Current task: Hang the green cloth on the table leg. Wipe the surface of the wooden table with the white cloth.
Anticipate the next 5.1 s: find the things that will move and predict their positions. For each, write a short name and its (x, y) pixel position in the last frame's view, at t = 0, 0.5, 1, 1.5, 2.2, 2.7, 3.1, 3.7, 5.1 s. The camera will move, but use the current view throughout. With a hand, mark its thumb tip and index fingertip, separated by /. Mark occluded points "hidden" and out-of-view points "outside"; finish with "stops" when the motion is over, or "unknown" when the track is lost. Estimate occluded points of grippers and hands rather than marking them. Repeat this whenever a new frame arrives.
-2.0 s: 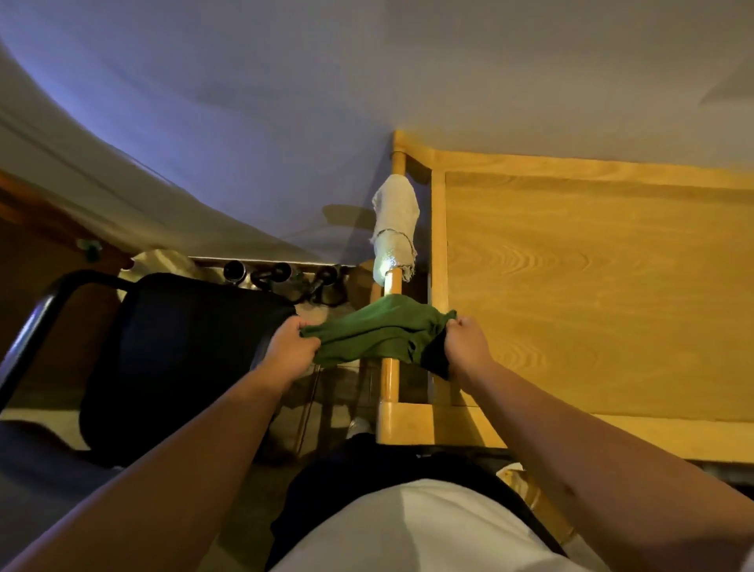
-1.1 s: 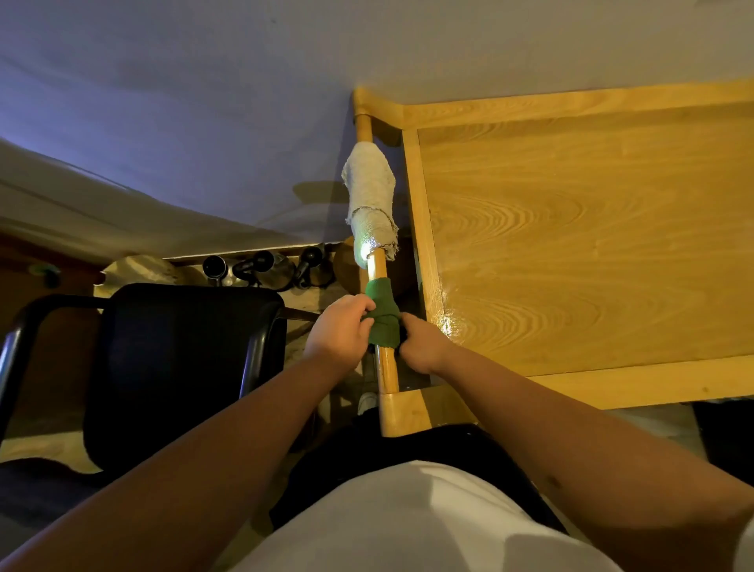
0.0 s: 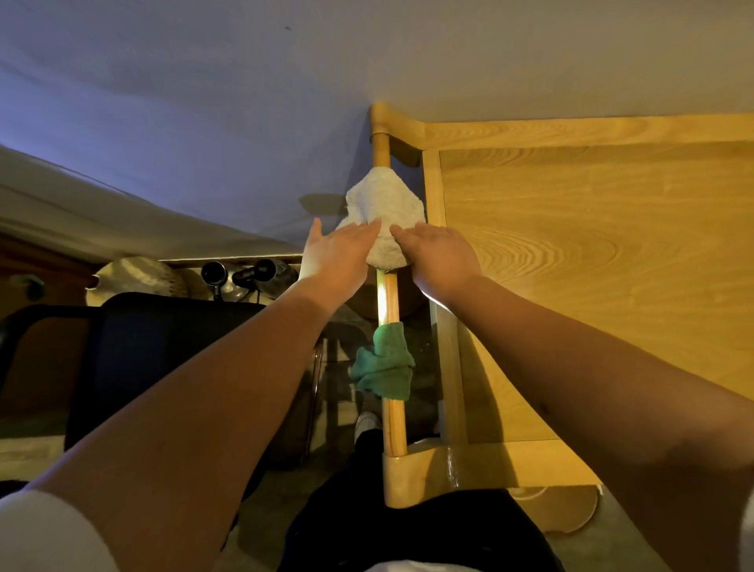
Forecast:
white cloth: (383, 216) (457, 255) (527, 345) (526, 379) (526, 381) (504, 286) (484, 186) (478, 157) (566, 403)
left hand: (355, 252)/(373, 215) (427, 262)/(440, 252) (502, 394)/(526, 370) (531, 469)/(516, 401) (429, 278)/(408, 236) (431, 271)/(408, 233) (431, 282)/(410, 243) (442, 283)/(412, 239) (515, 303)/(493, 262)
right hand: (422, 257)/(397, 224) (512, 265)/(480, 254) (590, 406)/(567, 383) (558, 460)/(552, 412) (478, 422)/(496, 353) (460, 306)/(471, 257) (439, 196)/(453, 160) (431, 175)/(447, 135) (538, 416)/(554, 363)

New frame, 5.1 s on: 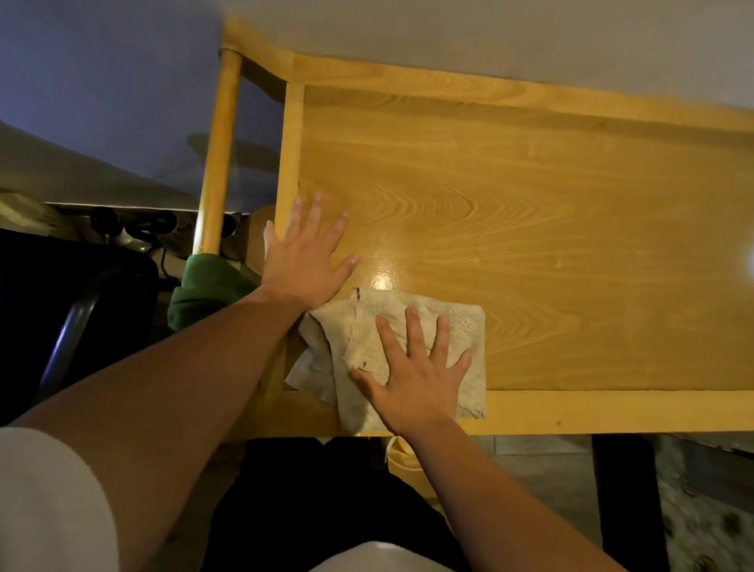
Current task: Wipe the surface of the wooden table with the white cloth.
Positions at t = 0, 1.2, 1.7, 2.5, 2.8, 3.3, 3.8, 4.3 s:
white cloth: (395, 356) (416, 105) (422, 208) (461, 367) (466, 338) (480, 173) (478, 109) (488, 213)
left hand: (356, 251)/(342, 208) (356, 259)/(341, 212) (347, 256)/(342, 216) (436, 256)/(427, 213) (434, 253)/(424, 209) (429, 255)/(418, 217) (430, 257)/(421, 210) (432, 260)/(413, 230)
right hand: (355, 366)/(385, 314) (373, 98)/(396, 69) (386, 221)/(404, 186) (422, 388)/(445, 339) (433, 342)/(457, 295) (440, 174)/(459, 139) (443, 103)/(464, 76) (457, 227)/(474, 192)

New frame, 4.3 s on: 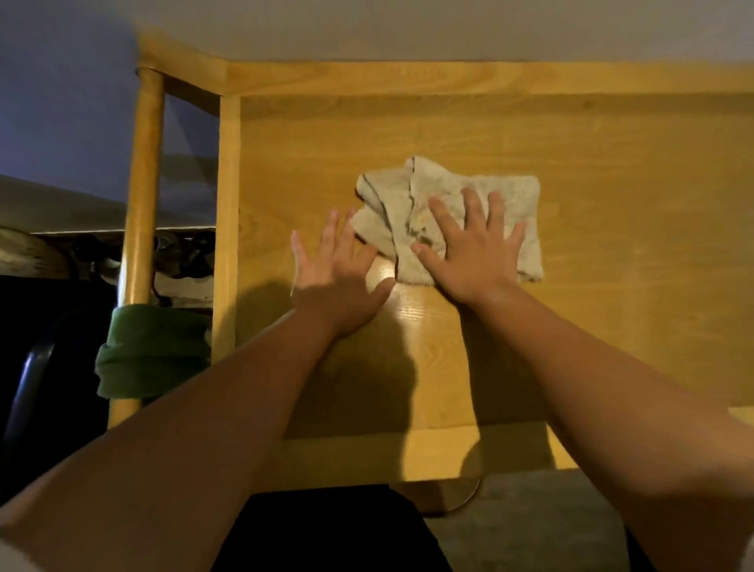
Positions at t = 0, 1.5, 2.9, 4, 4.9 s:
white cloth: (451, 221) (490, 364) (494, 148) (579, 400) (604, 276)
left hand: (393, 278)/(374, 243) (444, 264)/(423, 212) (434, 260)/(421, 213) (533, 271)/(517, 224) (529, 265)/(507, 220)
right hand: (416, 240)/(436, 197) (457, 372)/(481, 318) (465, 168)/(474, 130) (541, 383)/(561, 387) (566, 253)/(588, 216)

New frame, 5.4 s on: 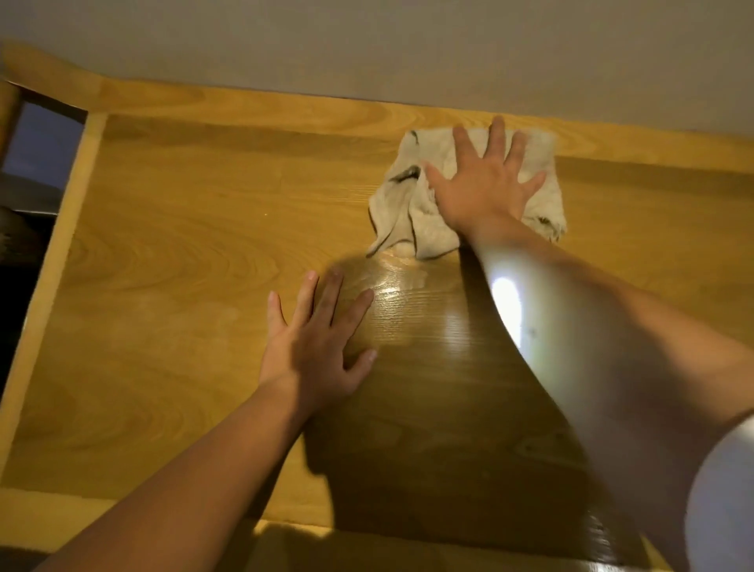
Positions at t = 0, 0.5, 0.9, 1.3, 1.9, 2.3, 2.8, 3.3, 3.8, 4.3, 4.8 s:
white cloth: (469, 189) (470, 177) (480, 326) (496, 509) (571, 548) (568, 523) (571, 259) (559, 170) (573, 296) (599, 537) (597, 533)
left hand: (372, 346)/(363, 285) (373, 347)/(364, 290) (362, 330)/(362, 285) (367, 327)/(361, 282) (489, 378)/(471, 316) (486, 374)/(467, 314) (477, 374)/(458, 321) (478, 377)/(462, 317) (474, 371)/(464, 319) (481, 370)/(467, 313) (551, 367)/(525, 307)
right hand: (426, 160)/(461, 129) (421, 170)/(454, 132) (433, 329)/(461, 275) (444, 519)/(477, 456) (514, 571)/(552, 479) (498, 519)/(554, 440) (524, 236)/(564, 202) (516, 147)/(551, 121) (528, 293)/(557, 251) (535, 538)/(578, 476) (542, 531)/(584, 471)

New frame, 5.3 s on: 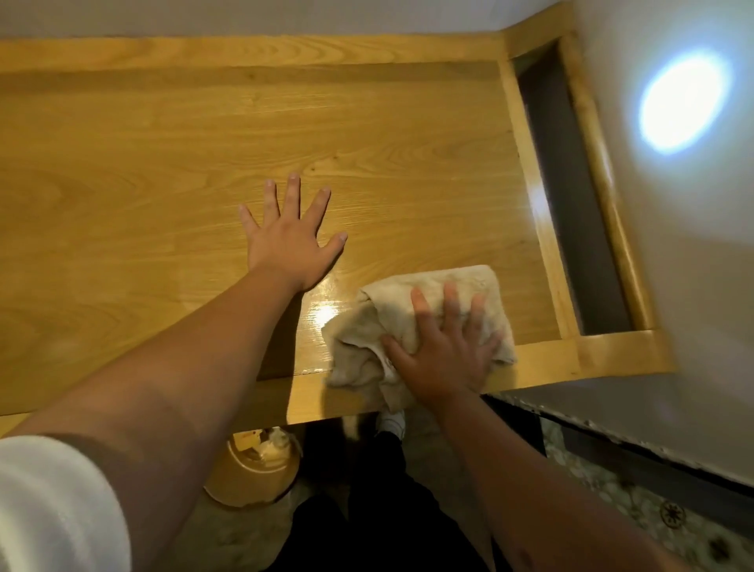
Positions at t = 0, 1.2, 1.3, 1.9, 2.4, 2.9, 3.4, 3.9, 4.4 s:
white cloth: (419, 333) (380, 73) (379, 76) (441, 281) (462, 331) (486, 308) (474, 159) (453, 71) (474, 122)
left hand: (345, 230)/(323, 187) (344, 234)/(322, 192) (344, 233)/(321, 189) (331, 221)/(322, 186) (417, 235)/(397, 195) (422, 232)/(399, 191) (416, 237)/(393, 200) (416, 236)/(396, 193) (420, 236)/(399, 193)
right hand: (381, 337)/(415, 289) (342, 56)/(372, 40) (347, 70)/(371, 49) (405, 295)/(423, 250) (423, 345)/(442, 295) (452, 300)/(482, 255) (437, 146)/(464, 116) (427, 49)/(454, 33) (452, 117)/(474, 91)

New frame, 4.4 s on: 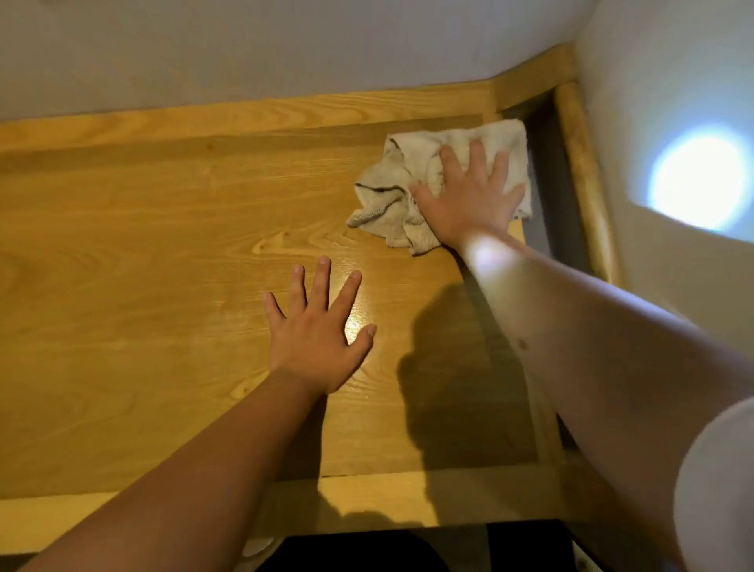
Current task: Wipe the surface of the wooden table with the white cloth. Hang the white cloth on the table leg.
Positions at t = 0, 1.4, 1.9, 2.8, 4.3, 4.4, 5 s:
white cloth: (445, 186) (474, 444) (451, 484) outside outside outside outside
left hand: (371, 322)/(352, 270) (453, 412)/(423, 390) (385, 433)/(392, 446) outside outside outside outside
right hand: (415, 185)/(447, 149) (513, 404)/(525, 346) (502, 457)/(508, 433) outside outside outside outside

